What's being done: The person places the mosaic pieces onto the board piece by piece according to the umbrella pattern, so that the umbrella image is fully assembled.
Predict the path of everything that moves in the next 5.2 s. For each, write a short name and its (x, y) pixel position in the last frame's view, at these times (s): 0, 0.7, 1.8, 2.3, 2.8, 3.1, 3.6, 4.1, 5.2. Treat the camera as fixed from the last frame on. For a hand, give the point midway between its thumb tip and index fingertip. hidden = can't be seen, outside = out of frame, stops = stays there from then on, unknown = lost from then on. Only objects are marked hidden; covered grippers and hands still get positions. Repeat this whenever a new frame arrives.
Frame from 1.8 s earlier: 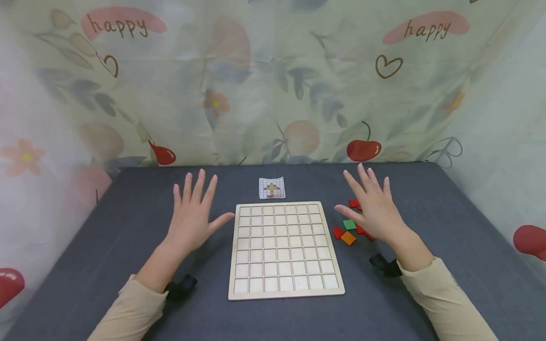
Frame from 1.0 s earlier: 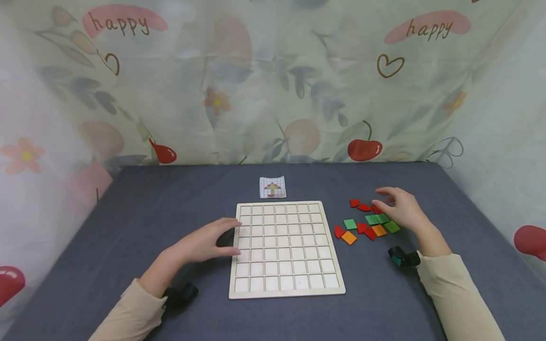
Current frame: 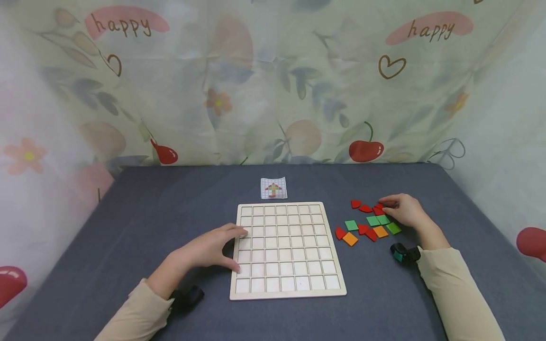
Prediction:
red triangle tile: (381, 205) (378, 202) (304, 213) (287, 217) (282, 220) stops
right hand: (377, 205) (373, 201) (304, 212) (287, 216) (281, 218) (281, 218) (298, 206) (338, 200) (350, 203)

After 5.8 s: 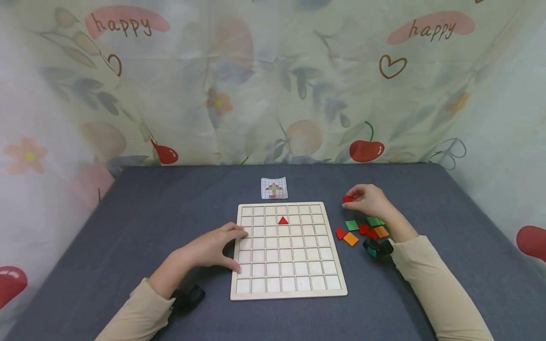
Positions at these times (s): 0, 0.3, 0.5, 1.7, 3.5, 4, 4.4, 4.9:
red quarter-circle tile: (348, 199) (341, 200) (339, 201) (308, 219) (295, 230) stops
right hand: (343, 201) (337, 202) (334, 202) (307, 219) (294, 229) (306, 218) (328, 221) (335, 233)

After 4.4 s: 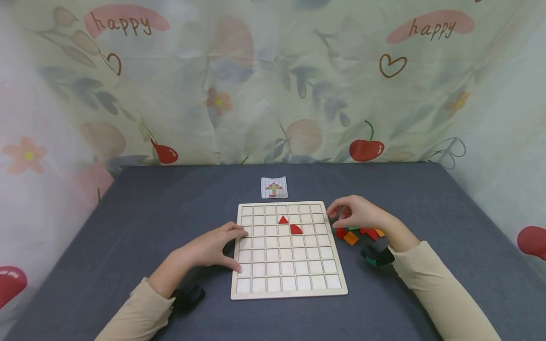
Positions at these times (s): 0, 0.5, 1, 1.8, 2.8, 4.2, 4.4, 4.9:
red quarter-circle tile: (341, 233) (341, 233) (340, 232) (338, 226) (321, 227) (310, 241) stops
right hand: (329, 220) (335, 232) (336, 232) (333, 226) (316, 229) (308, 235) (310, 235) (312, 233)

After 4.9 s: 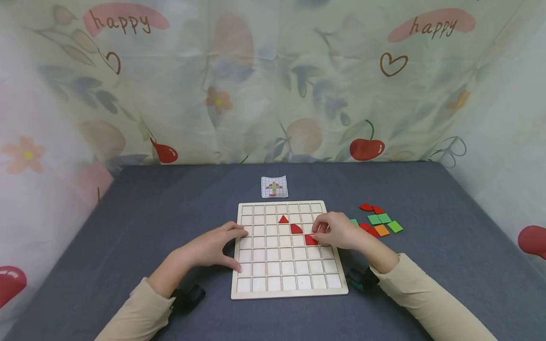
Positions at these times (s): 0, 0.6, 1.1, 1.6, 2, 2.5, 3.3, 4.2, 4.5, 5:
green square tile: (354, 223) (354, 223) (354, 223) (351, 223) (345, 218) (330, 222) (302, 228) (284, 229) stops
right hand: (313, 233) (345, 215) (353, 221) (351, 223) (344, 219) (331, 223) (304, 228) (286, 229) stops

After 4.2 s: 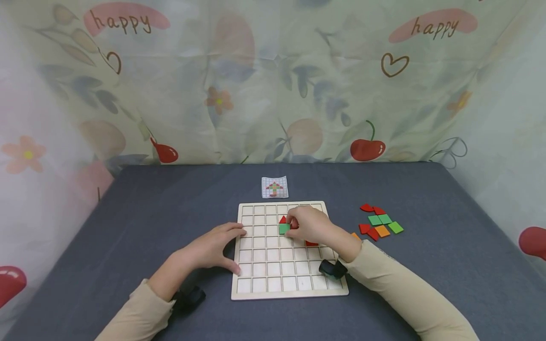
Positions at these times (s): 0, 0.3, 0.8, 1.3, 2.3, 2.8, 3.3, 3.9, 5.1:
green square tile: (375, 220) (375, 220) (375, 220) (375, 220) (375, 220) (374, 219) (373, 219) (357, 216) (324, 226)
right hand: (286, 229) (286, 229) (288, 227) (326, 212) (372, 218) (371, 218) (370, 219) (356, 218) (326, 225)

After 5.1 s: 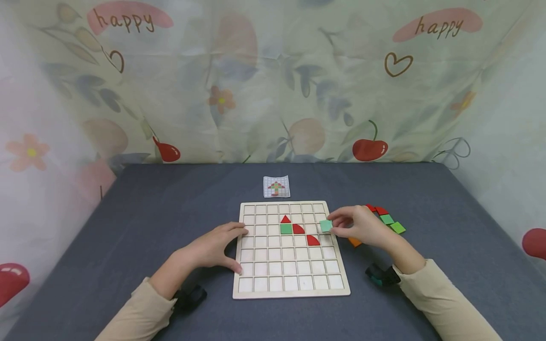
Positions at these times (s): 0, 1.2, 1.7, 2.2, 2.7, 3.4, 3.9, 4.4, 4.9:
green square tile: (326, 225) (303, 239) stops
orange square tile: (355, 242) (355, 242) (355, 242) (355, 242) (355, 242) (355, 242) (355, 239) (350, 235) (335, 231)
right hand: (327, 225) (304, 237) (301, 239) (301, 239) (318, 222) (356, 232) (355, 237) (350, 234) (336, 231)

